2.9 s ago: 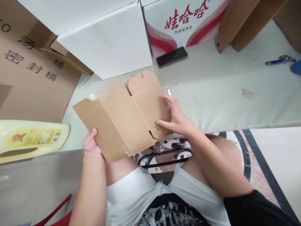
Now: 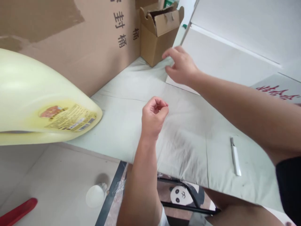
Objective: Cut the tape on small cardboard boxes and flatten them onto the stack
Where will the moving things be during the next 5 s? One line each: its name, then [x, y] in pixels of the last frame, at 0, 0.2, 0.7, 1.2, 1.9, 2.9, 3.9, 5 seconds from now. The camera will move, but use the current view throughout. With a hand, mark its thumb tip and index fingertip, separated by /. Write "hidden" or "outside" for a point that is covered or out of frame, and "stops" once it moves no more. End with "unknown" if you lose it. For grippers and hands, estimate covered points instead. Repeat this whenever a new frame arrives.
small brown taped cardboard box: [159, 35] [159, 35] [165, 71] [225, 147] [235, 140] [238, 150] [250, 148] [216, 113]
left hand: [167, 109]/[162, 109] [164, 109]/[160, 108] [119, 115]/[112, 118] [190, 108]/[192, 108] [207, 117]/[209, 111] [203, 128]/[216, 124] [225, 149]/[218, 135] [172, 104]/[178, 112]
right hand: [170, 67]/[164, 61] [154, 44]/[148, 38] [197, 93]/[190, 82] outside/[292, 171] [268, 175]/[269, 153] [267, 181]/[275, 152] outside/[275, 164] [261, 164]/[242, 138]

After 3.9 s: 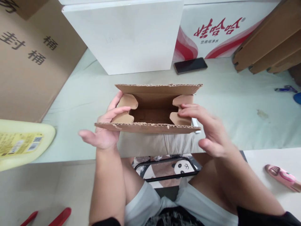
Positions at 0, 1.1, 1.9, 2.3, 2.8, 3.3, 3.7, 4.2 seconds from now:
small brown taped cardboard box: [153, 113] [139, 90] [165, 98] [164, 100] [182, 109] [187, 112] [186, 112] [169, 99]
white utility knife: [196, 125] [196, 125] [192, 117] [190, 113] [279, 98] [234, 131] [234, 135] [251, 120]
left hand: [77, 132]/[129, 112] [82, 102]/[106, 104] [157, 129]/[163, 113] [158, 130]/[162, 115] [184, 153]/[185, 127] [191, 158]/[193, 131] [190, 158]/[192, 132] [144, 124]/[134, 106]
right hand: [193, 142]/[178, 119] [180, 122]/[170, 103] [179, 128]/[172, 116] [191, 118]/[192, 108] [248, 101]/[253, 97] [206, 117]/[208, 117] [208, 120]/[208, 126] [216, 107]/[226, 100]

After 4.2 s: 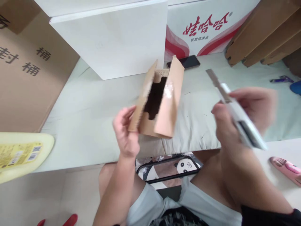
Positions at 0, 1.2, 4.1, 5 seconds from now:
small brown taped cardboard box: [158, 100] [151, 101] [121, 98] outside
white utility knife: [239, 116] hidden hidden [174, 114]
left hand: [136, 127]/[124, 110] [135, 124]/[125, 116] [57, 132]/[82, 119] [56, 124]/[81, 118]
right hand: [206, 105]/[215, 97] [174, 122]/[175, 98] [193, 119]/[177, 109] outside

